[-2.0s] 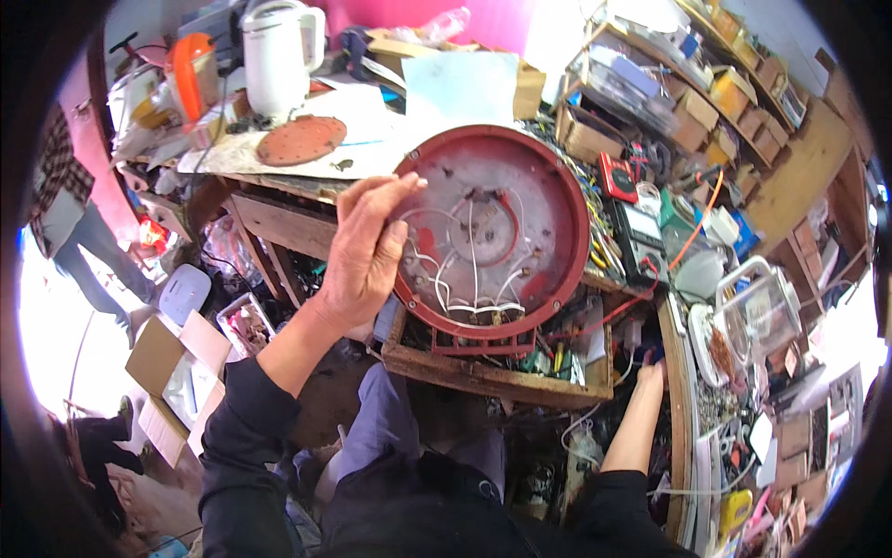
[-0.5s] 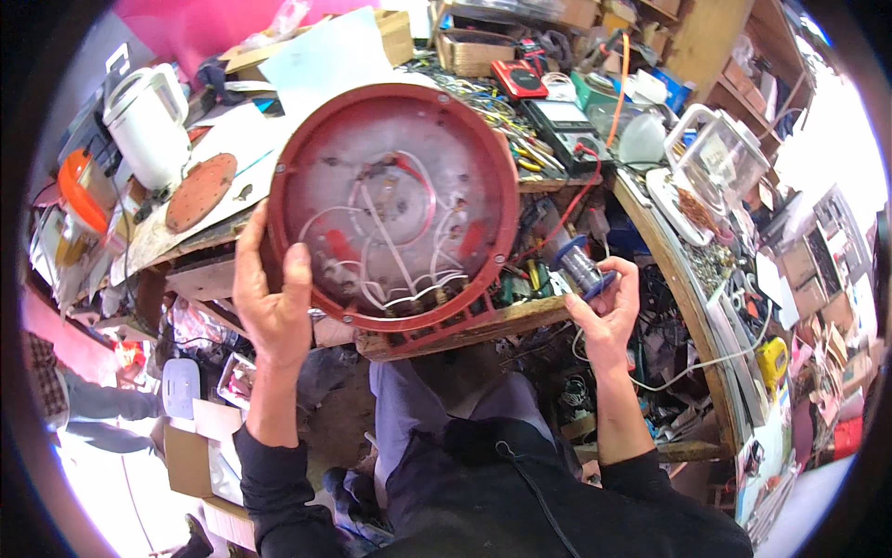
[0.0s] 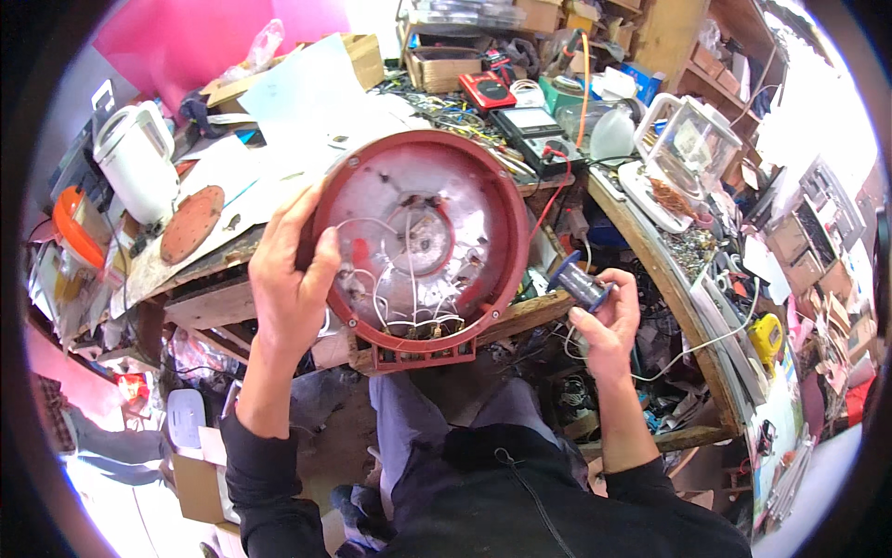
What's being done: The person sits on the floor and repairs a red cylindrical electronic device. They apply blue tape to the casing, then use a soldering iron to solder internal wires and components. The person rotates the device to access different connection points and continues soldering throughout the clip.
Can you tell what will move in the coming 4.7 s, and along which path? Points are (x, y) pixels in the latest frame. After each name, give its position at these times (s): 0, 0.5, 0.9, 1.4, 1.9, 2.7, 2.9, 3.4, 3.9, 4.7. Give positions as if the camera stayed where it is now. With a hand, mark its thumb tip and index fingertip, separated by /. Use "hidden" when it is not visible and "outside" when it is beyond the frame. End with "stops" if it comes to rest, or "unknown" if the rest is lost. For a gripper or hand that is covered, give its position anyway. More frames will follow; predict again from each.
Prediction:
red cylindrical electric cooker: (421, 244) (431, 253) (435, 252) (428, 249) (428, 249) (428, 249) (428, 253) (429, 252) (416, 218) (431, 208)
blue spool of solder wire: (580, 285) (517, 319) (433, 373) (416, 379) (322, 435) (343, 324) (349, 328) (333, 322) (360, 332) (353, 317)
left hand: (326, 235)/(316, 188) (356, 240)/(355, 200) (355, 240)/(359, 208) (402, 412)/(411, 331) (338, 465)/(333, 395) (353, 335)/(313, 305) (359, 354)/(327, 304) (345, 336)/(312, 304) (369, 345)/(337, 309) (361, 338)/(336, 297)
right hand: (571, 310)/(599, 277) (518, 374)/(540, 298) (449, 417)/(442, 350) (405, 427)/(394, 348) (432, 408)/(427, 398) (448, 407)/(451, 396) (453, 375)/(451, 356) (453, 361)/(462, 350) (442, 318)/(456, 277) (442, 312)/(464, 270)

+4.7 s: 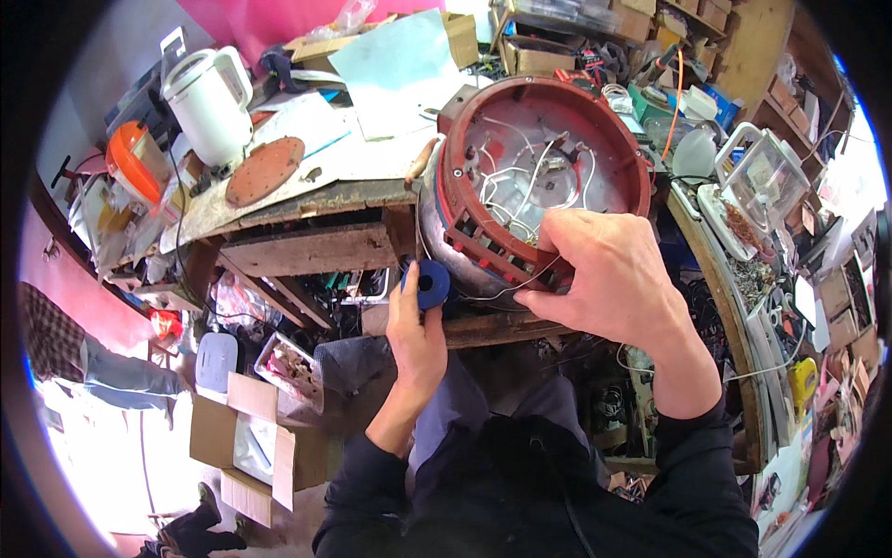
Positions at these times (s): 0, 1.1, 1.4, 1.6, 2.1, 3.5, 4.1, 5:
red cylindrical electric cooker: (537, 188) (547, 190) (547, 189) (547, 192) (544, 196) (553, 199) stops
blue spool of solder wire: (426, 285) (446, 294) (454, 298) (454, 298) (454, 298) hidden hidden hidden
grey and orange soldering iron: (656, 66) (656, 66) (656, 66) (656, 66) (656, 66) (661, 73) (660, 89) (653, 143)
left hand: (429, 307)/(413, 262) (498, 322)/(471, 274) (422, 267)/(435, 252) (373, 238)/(401, 241) (386, 113)/(396, 153) (493, 148)/(494, 140) (513, 144)/(504, 135) (490, 156)/(489, 129)
right hand: (534, 291)/(562, 253) (523, 298)/(544, 269) (518, 299)/(546, 261) (523, 298)/(551, 263) (526, 294)/(555, 261) (642, 43)/(644, 49) unknown

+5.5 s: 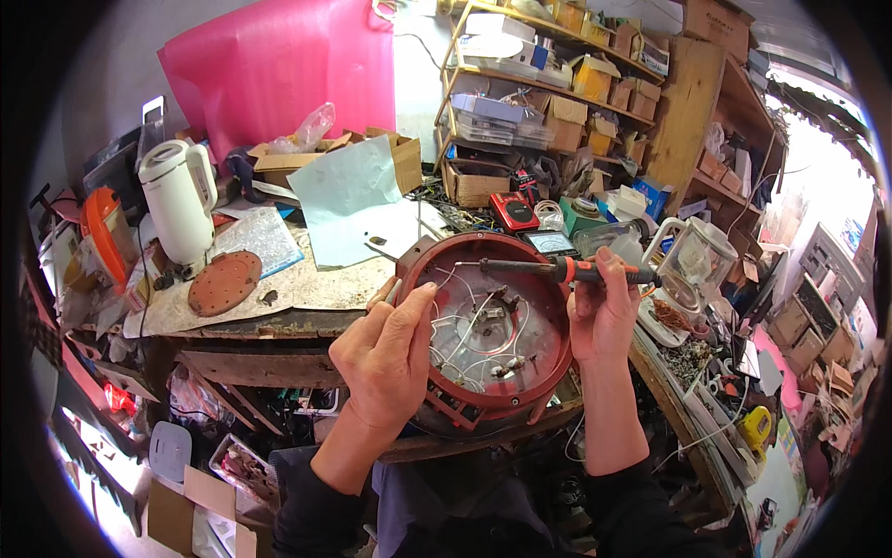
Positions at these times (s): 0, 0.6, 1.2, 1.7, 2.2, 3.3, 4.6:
grey and orange soldering iron: (564, 269) (570, 276) (568, 277) (553, 273) (539, 272) (534, 275) (535, 287)
right hand: (605, 253)/(602, 262) (601, 263)/(593, 265) (603, 266)/(594, 268) (583, 268)/(583, 264) (559, 278)/(562, 256) (553, 286)/(559, 263) (546, 304)/(555, 286)

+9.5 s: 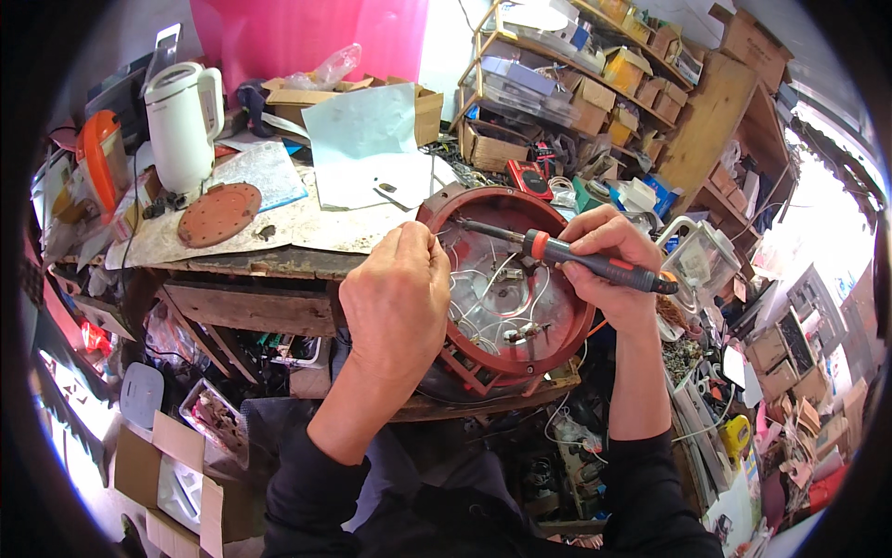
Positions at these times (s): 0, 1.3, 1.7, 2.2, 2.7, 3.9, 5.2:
grey and orange soldering iron: (560, 251) (568, 235) stops
right hand: (566, 267)/(578, 249) (571, 248)/(576, 235) (572, 249)/(577, 236) (574, 251)/(579, 238) stops

